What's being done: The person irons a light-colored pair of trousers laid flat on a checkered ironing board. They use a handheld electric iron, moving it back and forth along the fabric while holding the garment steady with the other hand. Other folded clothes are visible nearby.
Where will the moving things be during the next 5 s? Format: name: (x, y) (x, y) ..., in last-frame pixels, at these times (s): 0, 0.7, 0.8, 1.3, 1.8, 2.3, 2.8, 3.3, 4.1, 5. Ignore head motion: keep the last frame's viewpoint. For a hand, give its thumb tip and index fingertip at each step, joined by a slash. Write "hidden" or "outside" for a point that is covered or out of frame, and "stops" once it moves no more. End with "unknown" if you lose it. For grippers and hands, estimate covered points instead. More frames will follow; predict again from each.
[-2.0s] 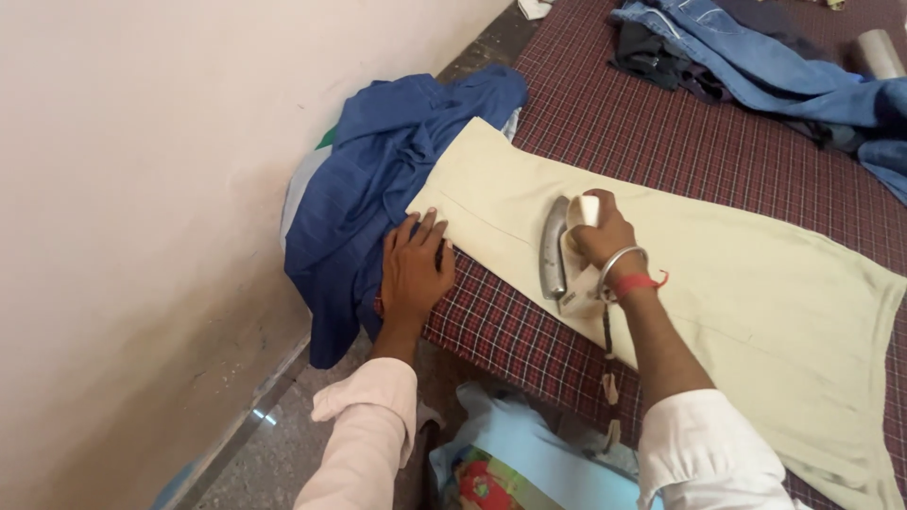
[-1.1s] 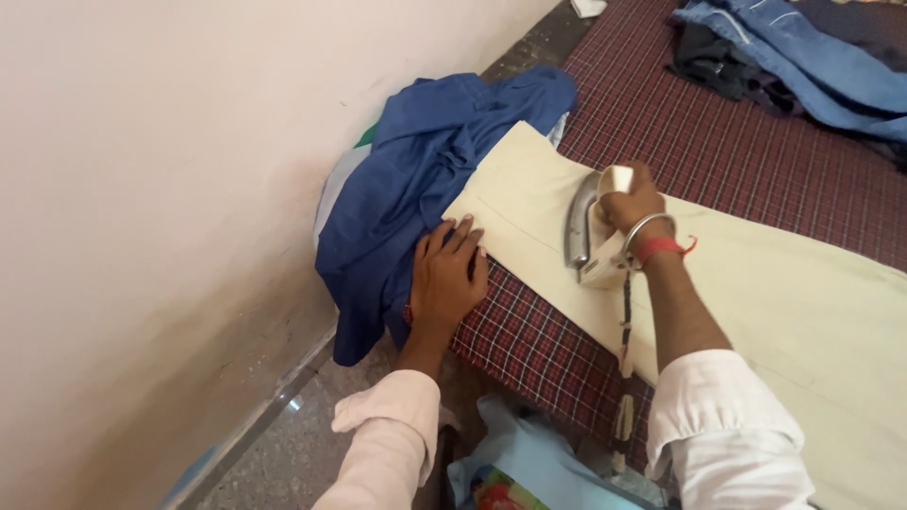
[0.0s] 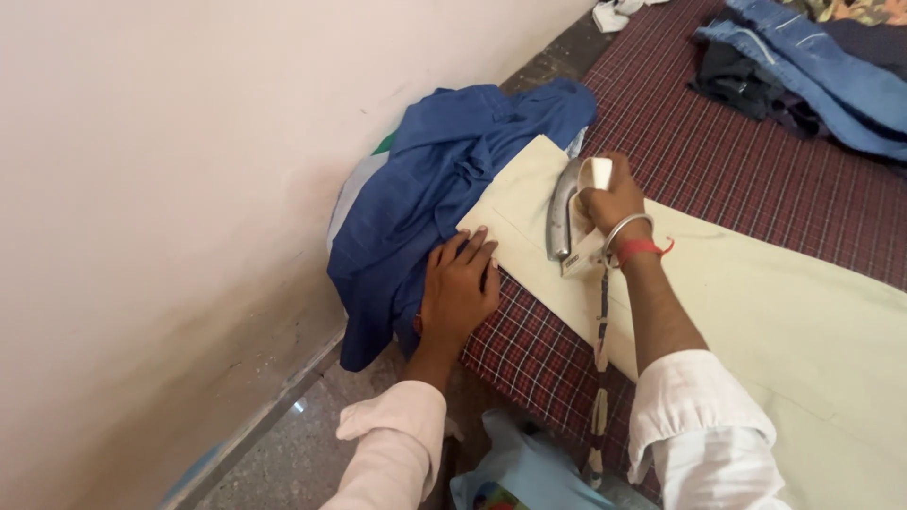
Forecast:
cream and steel electric iron: (578, 217) (556, 205) (555, 196) (559, 253) (696, 373) (732, 323) (728, 301) (721, 354) (724, 316) (720, 306)
left hand: (491, 263)/(493, 243) (492, 261)/(493, 239) (492, 258)/(494, 237) (486, 268)/(490, 245) (480, 267)/(485, 248) (480, 267)/(484, 250) (482, 267)/(484, 247) (533, 242)/(521, 244) (575, 225)/(571, 190) (531, 141)/(540, 123)
right hand: (585, 195)/(601, 154) (566, 185)/(570, 144) (564, 174)/(570, 136) (568, 236)/(570, 193) (704, 357)/(712, 305) (752, 301)/(764, 263) (750, 276)/(778, 238) (741, 337)/(754, 297) (744, 297)/(758, 258) (734, 286)/(751, 250)

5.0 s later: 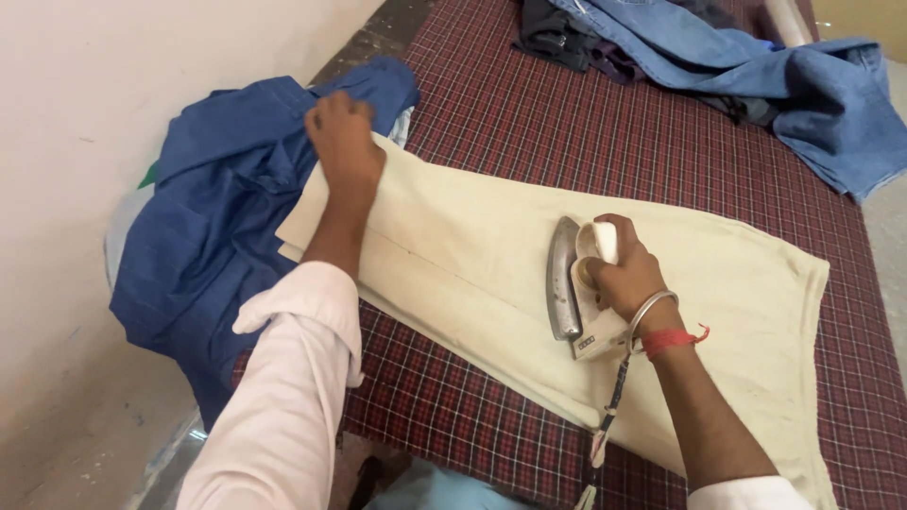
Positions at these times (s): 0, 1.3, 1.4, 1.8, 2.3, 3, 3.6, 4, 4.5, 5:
cream and steel electric iron: (582, 285) (587, 302) (586, 300) (576, 349) (498, 308) (461, 305) (430, 234) (443, 276) (532, 332) (513, 249)
left hand: (365, 139)/(370, 118) (386, 277)/(379, 232) (395, 301)/(388, 257) (391, 299)/(379, 253) (387, 295)/(365, 244) (379, 294)/(346, 247) stops
right hand: (590, 262)/(601, 220) (600, 278)/(605, 237) (599, 277)/(604, 236) (585, 329)/(589, 277) (502, 287)/(499, 237) (461, 282)/(458, 233) (428, 205)/(429, 165) (444, 254)/(442, 205) (536, 313)/(534, 259) (518, 225)/(520, 182)

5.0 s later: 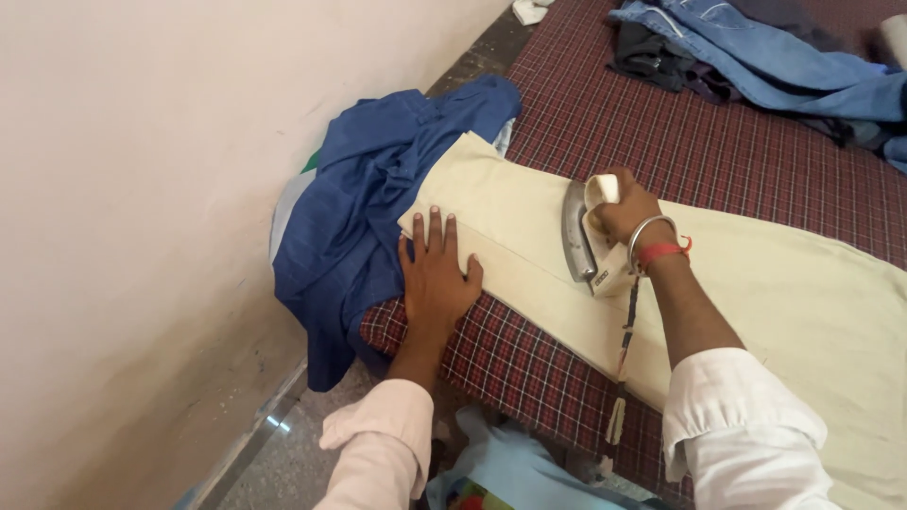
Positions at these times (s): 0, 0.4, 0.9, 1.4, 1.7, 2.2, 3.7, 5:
cream and steel electric iron: (594, 237) (605, 281) (633, 282) (637, 246) (653, 311) (678, 278) (706, 267) (832, 374)
left hand: (471, 259)/(447, 218) (468, 261)/(446, 220) (467, 261)/(445, 221) (469, 260)/(448, 220) (467, 263)/(445, 223) (472, 263)/(450, 223) (474, 265)/(453, 223) (557, 307)/(560, 276)
right hand: (601, 214)/(605, 177) (615, 261)/(619, 219) (647, 259)/(652, 220) (652, 225)/(669, 186) (669, 290)/(677, 250) (700, 258)/(724, 219) (731, 244)/(757, 211) (869, 360)/(893, 325)

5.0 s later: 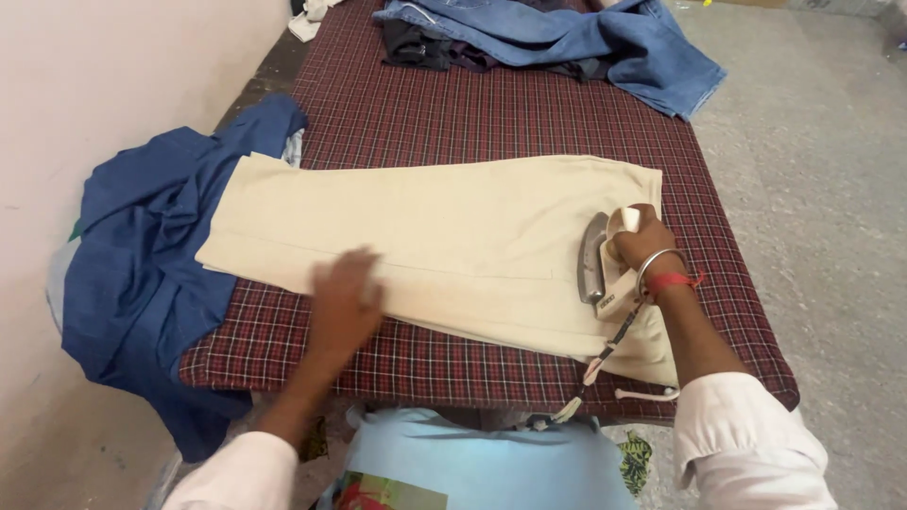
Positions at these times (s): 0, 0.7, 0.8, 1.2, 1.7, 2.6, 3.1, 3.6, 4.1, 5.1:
cream and steel electric iron: (607, 262) (609, 225) (609, 235) (610, 251) (620, 205) (549, 243) (548, 215) (520, 264) (516, 210) (514, 265)
left hand: (379, 283)/(375, 256) (462, 299)/(461, 268) (458, 299)/(458, 274) (454, 303)/(457, 278) (460, 290)/(464, 269) (460, 301)/(465, 280) (461, 298)/(467, 277) (460, 304)/(466, 282) (464, 294)/(468, 272) (457, 303)/(464, 279)
right hand: (621, 242)/(631, 211) (625, 204)/(639, 179) (623, 209)/(639, 184) (624, 228)/(635, 200) (632, 183)/(663, 151) (558, 221)/(571, 190) (556, 195)/(566, 166) (521, 245)/(526, 212) (525, 184)/(538, 159) (517, 236)/(519, 209)

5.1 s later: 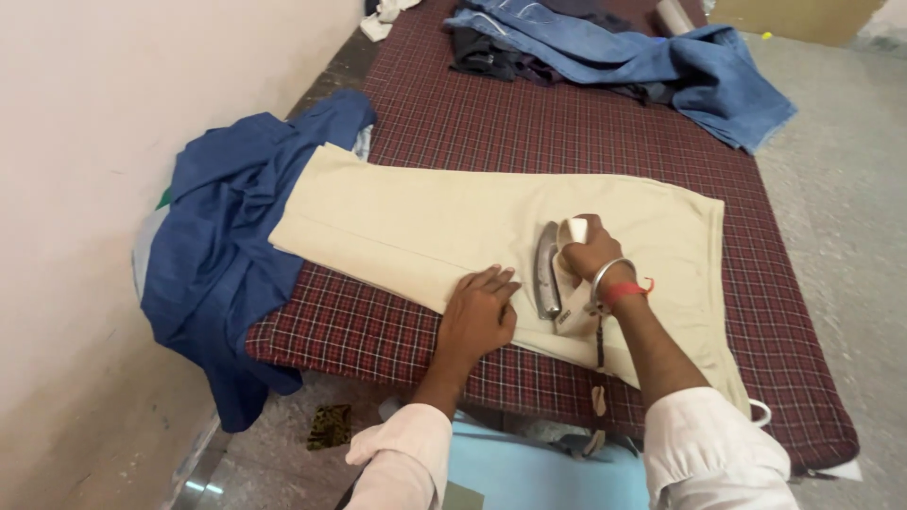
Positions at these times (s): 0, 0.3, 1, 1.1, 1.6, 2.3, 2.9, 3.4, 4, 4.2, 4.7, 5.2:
cream and steel electric iron: (564, 275) (559, 247) (555, 232) (556, 246) (561, 258) (560, 266) (532, 249) (526, 237) (508, 271) (501, 246) (494, 228) (485, 269)
left hand: (506, 307)/(514, 284) (506, 305)/(515, 282) (505, 301)/(514, 279) (505, 302)/(515, 280) (496, 292)/(494, 274) (441, 305)/(428, 265) (444, 303)/(429, 263) (443, 299)/(428, 262) (441, 298)/(425, 260) (441, 298)/(425, 260) (439, 297)/(425, 260) (423, 293)/(404, 261)
right hand: (571, 247)/(574, 219) (569, 224)/(574, 197) (563, 209)/(574, 183) (562, 221)/(572, 195) (572, 232)/(578, 204) (570, 244)/(578, 213) (540, 226)/(546, 197) (532, 216)/(540, 185) (513, 249)/(512, 218) (508, 226)/(510, 194) (500, 208)/(512, 172) (487, 250)/(488, 215)

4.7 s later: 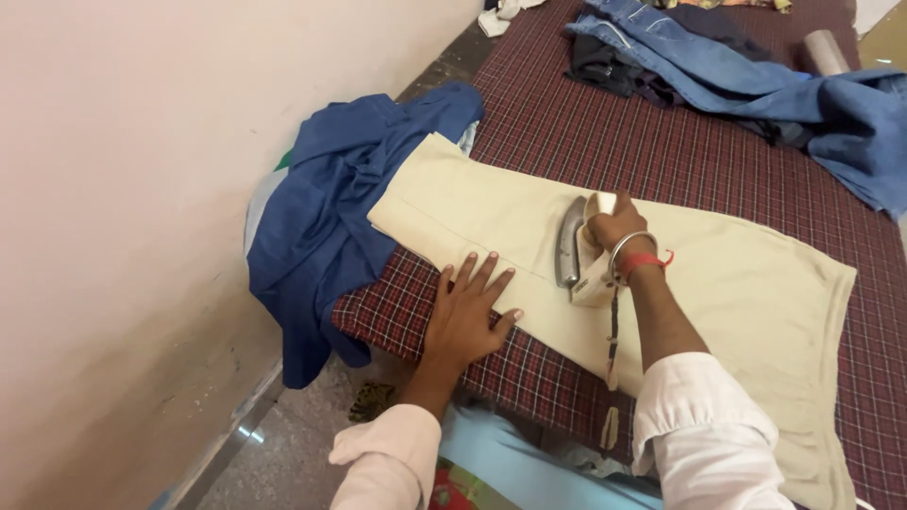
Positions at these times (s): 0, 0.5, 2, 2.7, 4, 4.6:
cream and steel electric iron: (584, 248) (571, 291) (541, 270) (529, 243) (506, 235) (504, 263)
left hand: (518, 310)/(509, 269) (503, 302)/(488, 265) (494, 295)/(474, 262) (490, 290)/(467, 253) (482, 279)/(458, 248) (446, 267)/(429, 237)
right hand: (597, 229)/(615, 192) (578, 272)/(584, 235) (548, 254)/(551, 217) (534, 224)/(542, 189) (509, 213)/(513, 180) (508, 245)/(512, 208)

